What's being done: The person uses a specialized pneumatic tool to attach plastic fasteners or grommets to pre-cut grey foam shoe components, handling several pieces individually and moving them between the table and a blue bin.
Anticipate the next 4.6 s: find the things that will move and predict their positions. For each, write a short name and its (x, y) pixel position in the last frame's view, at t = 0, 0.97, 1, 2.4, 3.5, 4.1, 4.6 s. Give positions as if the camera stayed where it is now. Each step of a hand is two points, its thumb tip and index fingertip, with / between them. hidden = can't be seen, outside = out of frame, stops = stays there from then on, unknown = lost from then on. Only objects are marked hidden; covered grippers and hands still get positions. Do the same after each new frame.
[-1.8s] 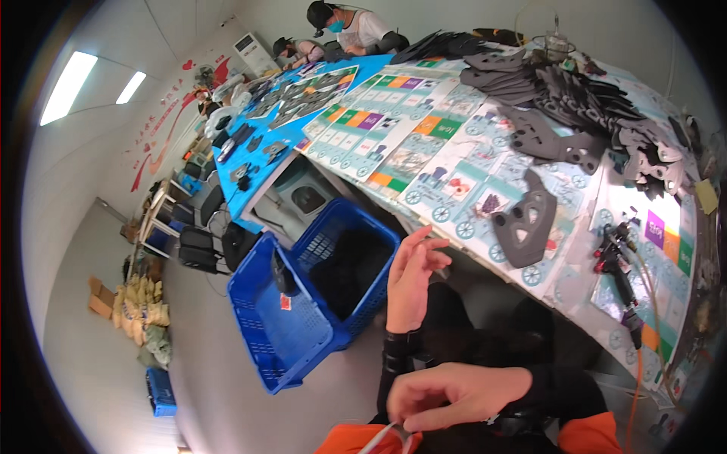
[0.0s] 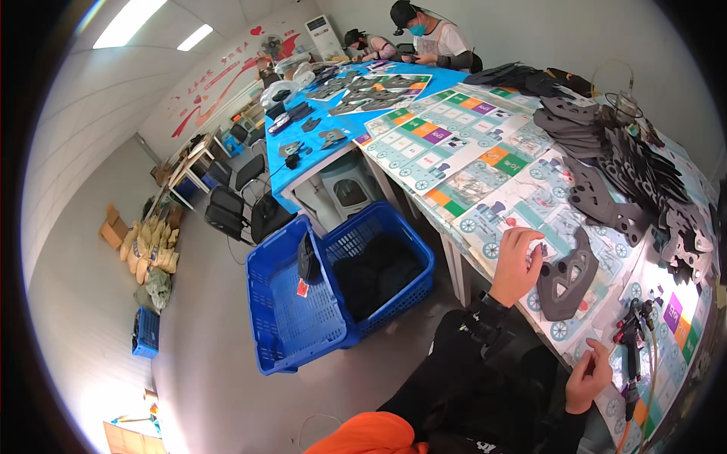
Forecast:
right hand: (590, 354)/(590, 343) (589, 354)/(586, 348) (589, 353)/(586, 347) (589, 354)/(586, 348) (578, 334)/(629, 289) (562, 326)/(559, 318) (562, 339)/(558, 330)

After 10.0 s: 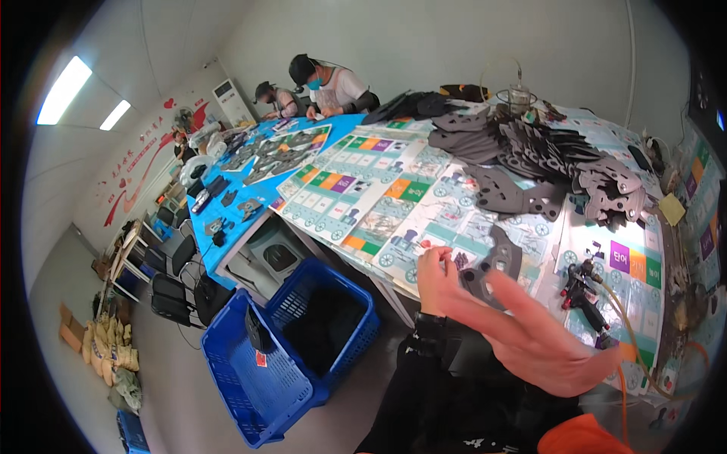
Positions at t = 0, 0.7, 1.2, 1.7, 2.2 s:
right hand: (518, 427)/(501, 242) (452, 378)/(457, 361) (599, 365)/(562, 378) (517, 329)/(510, 329) (518, 326)/(511, 330)

